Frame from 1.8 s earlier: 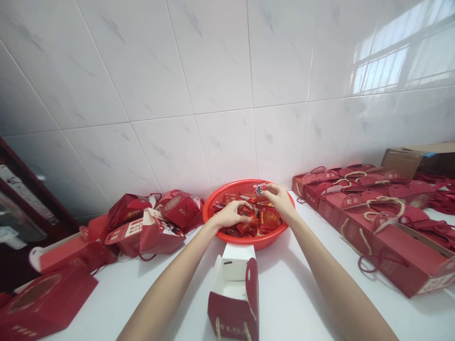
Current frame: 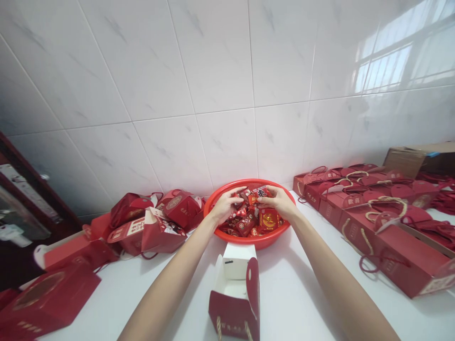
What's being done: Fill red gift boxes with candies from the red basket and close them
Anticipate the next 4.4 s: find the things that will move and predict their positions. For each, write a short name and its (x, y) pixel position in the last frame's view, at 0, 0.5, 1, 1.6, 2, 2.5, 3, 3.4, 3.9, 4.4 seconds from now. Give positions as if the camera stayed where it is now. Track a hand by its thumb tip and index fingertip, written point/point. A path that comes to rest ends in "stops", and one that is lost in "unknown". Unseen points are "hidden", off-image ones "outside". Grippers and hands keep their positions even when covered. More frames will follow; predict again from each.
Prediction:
handful of red wrapped candies: (258, 196) (254, 197) (243, 212) (236, 240) (227, 244) (222, 256) (235, 296) (235, 296) (235, 296) hidden
small red wrapped candy: (238, 204) (239, 203) (218, 244) (212, 252) hidden hidden hidden hidden hidden hidden
left hand: (245, 200)/(248, 187) (252, 204)/(250, 190) (228, 230)/(239, 207) (222, 270)/(231, 250) (207, 269)/(221, 263) (206, 275)/(220, 266) (200, 277)/(219, 266) (212, 280)/(217, 283) (230, 318)/(230, 286) (234, 311)/(229, 299)
right hand: (256, 199)/(256, 193) (253, 202)/(255, 194) (246, 219)/(253, 214) (240, 242)/(239, 237) (234, 254)/(232, 254) (231, 266)/(222, 266) (238, 279)/(227, 260) (248, 298)/(244, 274) (239, 323)/(242, 269) (239, 329)/(240, 287)

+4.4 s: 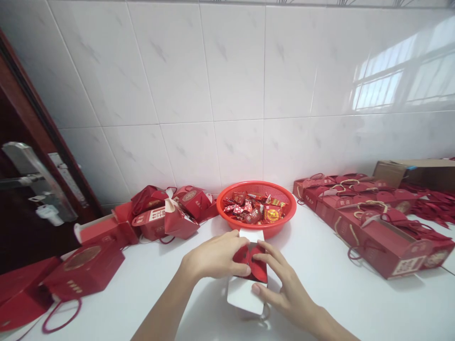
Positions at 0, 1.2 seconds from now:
red gift box with rope handles: (250, 274) (244, 284)
left hand: (250, 270)/(244, 265) (231, 258)/(245, 232)
right hand: (252, 286)/(251, 260) (251, 305)/(248, 271)

